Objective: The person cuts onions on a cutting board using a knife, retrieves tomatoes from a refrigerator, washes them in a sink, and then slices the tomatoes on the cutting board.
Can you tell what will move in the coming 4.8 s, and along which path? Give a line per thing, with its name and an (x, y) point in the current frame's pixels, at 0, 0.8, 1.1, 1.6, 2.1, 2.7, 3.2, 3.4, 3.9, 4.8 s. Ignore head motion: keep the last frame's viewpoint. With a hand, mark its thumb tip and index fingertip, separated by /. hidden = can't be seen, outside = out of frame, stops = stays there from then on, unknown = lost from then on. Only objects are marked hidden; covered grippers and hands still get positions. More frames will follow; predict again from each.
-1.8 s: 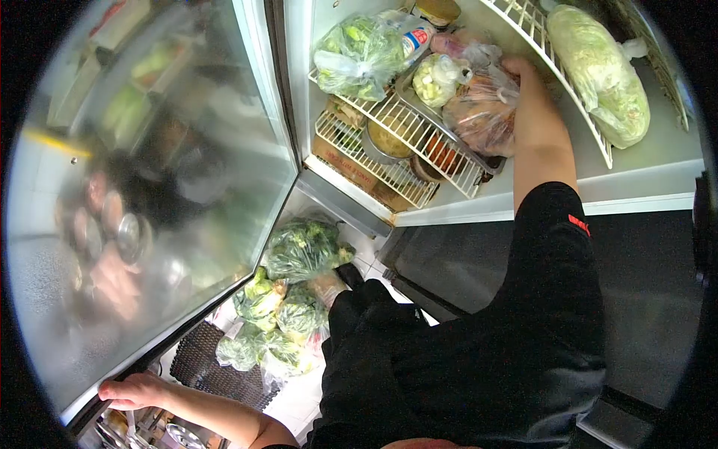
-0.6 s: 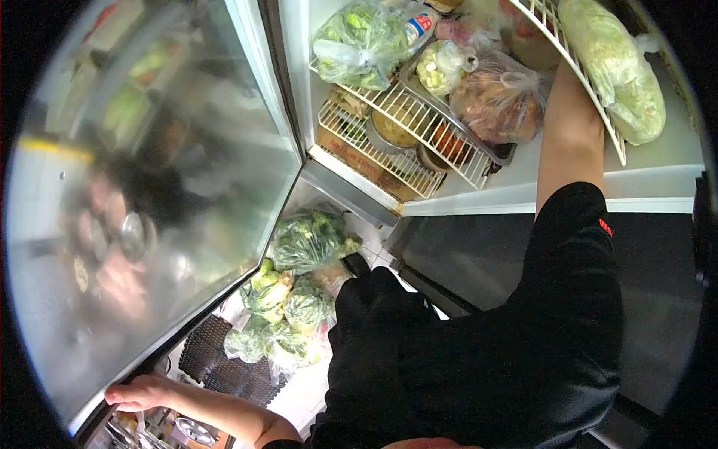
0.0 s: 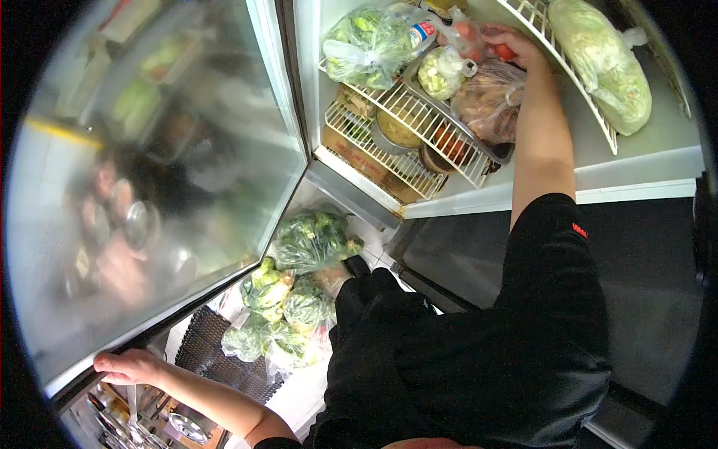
glass refrigerator door: (155, 168) (134, 301) stops
clear plastic bag of tomatoes: (471, 37) (399, 37) (268, 199) (260, 243) (268, 227) (289, 212) (280, 211) (261, 223) (266, 223) (252, 236)
red tomato: (505, 51) (448, 62) hidden hidden hidden (344, 234) (333, 230) hidden hidden hidden
left hand: (92, 359)/(83, 347) (244, 223)/(223, 186) (234, 210)/(249, 169) (224, 244)/(246, 204) (253, 250)/(256, 207) (285, 228)/(263, 202) (282, 257)/(266, 199) (282, 231)/(257, 184) (244, 224)/(241, 176) (273, 236)/(241, 195)
right hand: (483, 32)/(478, 23) (439, 33)/(430, 21) (286, 164)/(273, 159) (308, 246)/(290, 248) (301, 225)/(284, 204) (321, 217)/(306, 205) (299, 226)/(284, 193) (283, 243)/(265, 197) (295, 243)/(279, 189) (279, 253)/(275, 210)

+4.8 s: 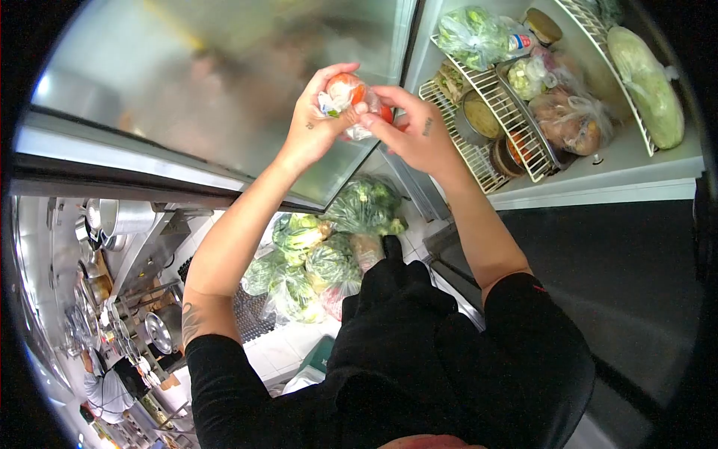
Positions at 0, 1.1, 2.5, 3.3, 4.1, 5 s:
clear plastic bag of tomatoes: (348, 103) (357, 109) (346, 107) (344, 114) (338, 117) (347, 138)
red tomato: (344, 88) (353, 91) (332, 85) (334, 97) (343, 106) (361, 109)
left hand: (367, 106)/(356, 70) (374, 112)/(360, 83) (349, 99)/(346, 66) (353, 113)/(354, 82) (358, 122)/(356, 88) (354, 116)/(352, 121)
right hand: (365, 123)/(373, 99) (395, 101)/(390, 85) (405, 113)/(386, 87) (394, 121)/(383, 98) (368, 115)/(367, 97) (358, 122)/(368, 98)

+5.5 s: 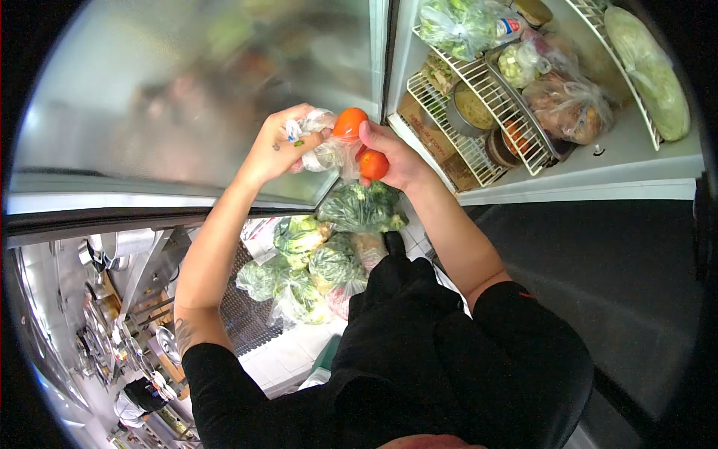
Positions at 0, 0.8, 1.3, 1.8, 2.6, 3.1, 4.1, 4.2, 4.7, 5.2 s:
glass refrigerator door: (208, 101) (208, 101) (251, 118) (319, 184) hidden hidden hidden hidden hidden hidden
clear plastic bag of tomatoes: (320, 144) (519, 54) hidden hidden hidden hidden hidden hidden hidden hidden
red tomato: (374, 165) (325, 232) (307, 260) (354, 221) (312, 393) outside outside outside outside outside
red tomato: (350, 123) hidden hidden (348, 231) (316, 395) outside outside outside outside outside
left hand: (328, 133)/(329, 129) (496, 13)/(508, 35) (269, 297)/(266, 275) (407, 386)/(412, 381) (465, 346)/(458, 342) (448, 362)/(452, 351) outside outside (445, 446)/(447, 442) outside
right hand: (365, 121)/(335, 127) (376, 155)/(360, 165) (284, 255)/(282, 252) (351, 244)/(356, 227) (323, 400)/(319, 389) outside/(372, 447) outside outside outside outside

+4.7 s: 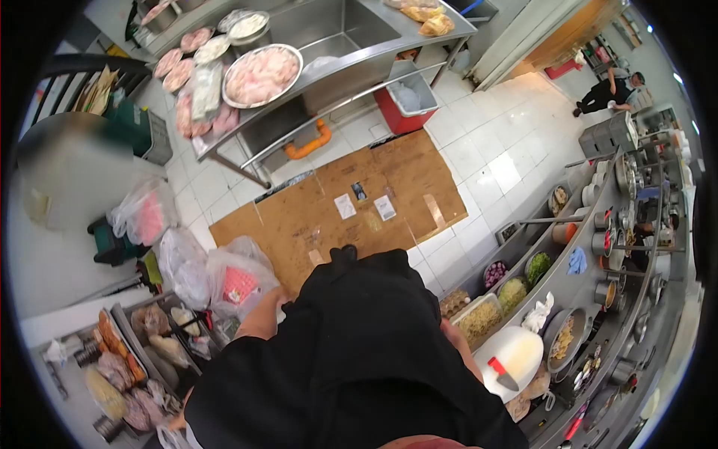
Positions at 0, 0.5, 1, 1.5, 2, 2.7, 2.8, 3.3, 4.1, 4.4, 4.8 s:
red tomato: hidden hidden (361, 14) (330, 9) (305, 6) (308, 9) (308, 10) (302, 16) (311, 9) (315, 6) (320, 2)
red tomato: (395, 248) (380, 89) (367, 3) hidden hidden outside outside (316, 2) hidden hidden hidden
red tomato: (392, 224) (380, 103) (369, 27) (343, 15) (320, 7) (326, 9) (324, 11) hidden hidden outside hidden
left hand: (289, 298)/(287, 298) (358, 91)/(361, 91) (319, 3)/outside (301, 1)/(305, 3) (305, 2)/(304, 4) (320, 7)/(319, 8) (311, 4)/(311, 6) (294, 12)/(305, 13) (309, 12)/(309, 11) (306, 8)/(307, 9) outside
right hand: (439, 316)/(438, 327) (456, 194)/(460, 207) (356, 7)/(361, 16) outside/(304, 9) outside outside outside outside/(309, 8) outside outside (322, 12)/(325, 10)

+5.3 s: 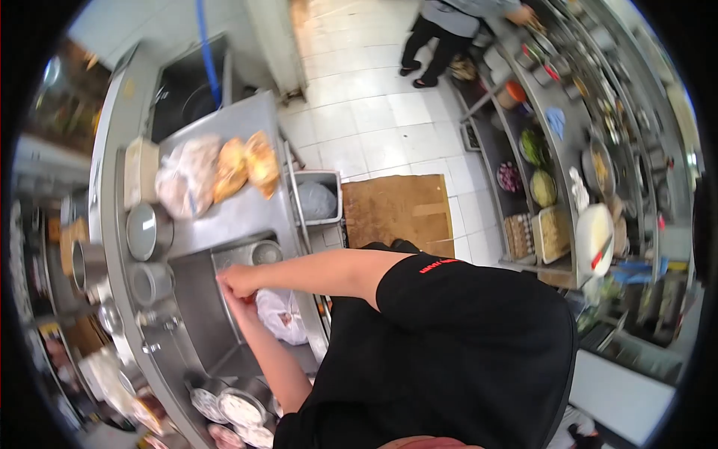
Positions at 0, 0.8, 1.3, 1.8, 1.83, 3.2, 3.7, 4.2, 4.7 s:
red tomato: hidden hidden (542, 160) hidden hidden (603, 234) stops
red-handled kitchen knife: (601, 251) (601, 251) (601, 251) (603, 251) (603, 251) (606, 232) (605, 237) (605, 231) (596, 254)
left hand: (218, 279)/(225, 271) (359, 155)/(354, 158) (546, 169)/(538, 165) (577, 203)/(580, 195) (577, 203)/(581, 194) (600, 236)/(603, 230) stops
right hand: (237, 293)/(226, 286) (501, 211)/(500, 209) (600, 259)/(601, 260) (594, 260)/(600, 260) (594, 260)/(600, 260) (604, 248)/(604, 251) (603, 251)/(604, 254) (603, 247)/(604, 250) (596, 270)/(596, 272)

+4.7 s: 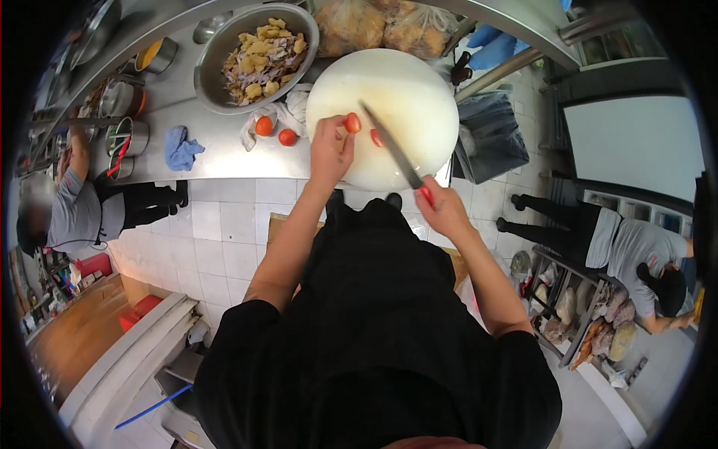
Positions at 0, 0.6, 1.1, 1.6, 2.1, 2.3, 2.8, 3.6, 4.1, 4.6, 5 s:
red tomato: (353, 123) (359, 107) stops
red tomato: (287, 137) (295, 139) (344, 138) (345, 137) (350, 123) stops
red tomato: (264, 126) (264, 126) (264, 126) (264, 126) (265, 127) (280, 133) (336, 143) (337, 143) (338, 137) (355, 107) (438, 119)
red-handled kitchen knife: (396, 152) (363, 140) (340, 118) (352, 141) (355, 147) (361, 142) (341, 133) (357, 165) (415, 97) stops
left hand: (355, 133)/(348, 119) (307, 145)/(291, 131) (346, 146)/(336, 133) (343, 144)/(335, 134) (269, 131)/(259, 120) (292, 142)/(283, 127) (333, 154)/(333, 145) (333, 153)/(331, 147) (337, 139)/(334, 124) (346, 96)/(362, 86) (428, 93)/(442, 95)
right hand: (417, 190)/(423, 186) (386, 179)/(394, 178) (367, 161)/(375, 159) (381, 183)/(388, 179) (385, 184)/(396, 185) (383, 180)/(393, 183) (366, 173)/(374, 171) (386, 202)/(393, 198) (425, 141)/(430, 125) (372, 110)/(368, 99) (442, 126)/(442, 114)

